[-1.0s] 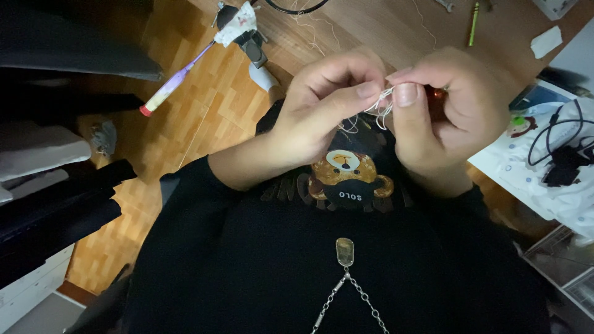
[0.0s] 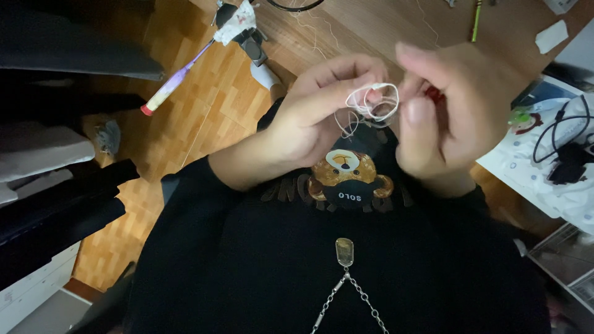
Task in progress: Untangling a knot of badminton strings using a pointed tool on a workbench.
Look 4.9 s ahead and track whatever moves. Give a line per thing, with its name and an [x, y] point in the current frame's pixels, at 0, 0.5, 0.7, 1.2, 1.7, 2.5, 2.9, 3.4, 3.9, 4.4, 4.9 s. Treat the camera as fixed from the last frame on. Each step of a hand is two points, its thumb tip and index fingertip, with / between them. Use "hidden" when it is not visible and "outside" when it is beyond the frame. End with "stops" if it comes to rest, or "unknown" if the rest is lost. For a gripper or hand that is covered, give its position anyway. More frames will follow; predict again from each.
tangled white badminton string: [371, 102] [371, 83] [381, 80] [383, 83] [383, 94] [380, 98] [370, 109] [373, 109] [376, 109] [374, 109] [376, 118]
red-handled awl: [433, 95] [436, 113] [444, 107] [443, 120] [443, 133] [443, 137] [462, 123] [501, 116] [427, 134] [420, 127] [420, 129]
left hand: [361, 87]/[373, 96] [352, 74]/[361, 83] [356, 77]/[363, 85] [374, 101]/[367, 88] [383, 120]/[370, 101] [376, 122]/[374, 106] [374, 116]/[358, 112] [374, 117]/[359, 111] [376, 118]/[360, 114] [381, 115]/[364, 112] [387, 108]/[365, 116]
right hand: [409, 83]/[411, 56] [430, 116]/[431, 92] [424, 109]/[440, 72] [395, 95]/[399, 70] [383, 104]/[391, 91] [386, 109]/[397, 95] [471, 149]/[457, 88] [489, 129]/[504, 63] [439, 147]/[429, 142] [436, 134]/[427, 127] [433, 138]/[428, 132]

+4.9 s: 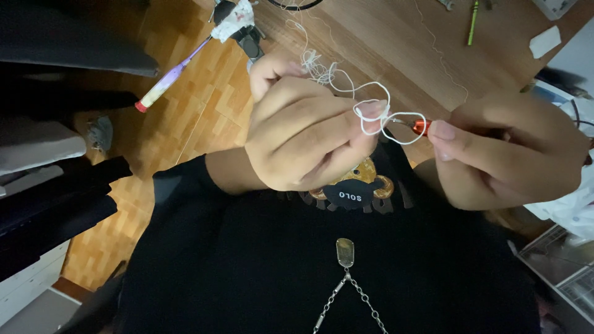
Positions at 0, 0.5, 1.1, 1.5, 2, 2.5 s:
tangled white badminton string: [382, 115] [377, 114] [380, 117] [372, 111] [380, 96] [354, 64]
red-handled awl: [425, 128] [415, 128] [421, 132] [410, 128] [411, 116] [434, 88]
left hand: [394, 106]/[371, 113] [383, 107]/[363, 113] [399, 122]/[374, 117] [379, 117]/[362, 116] [373, 102]/[365, 98] [343, 86]/[340, 82]
right hand: [438, 137]/[434, 131] [430, 151]/[421, 136] [433, 141]/[431, 133] [426, 137]/[422, 121] [434, 122]/[417, 106] [428, 104]/[419, 79]

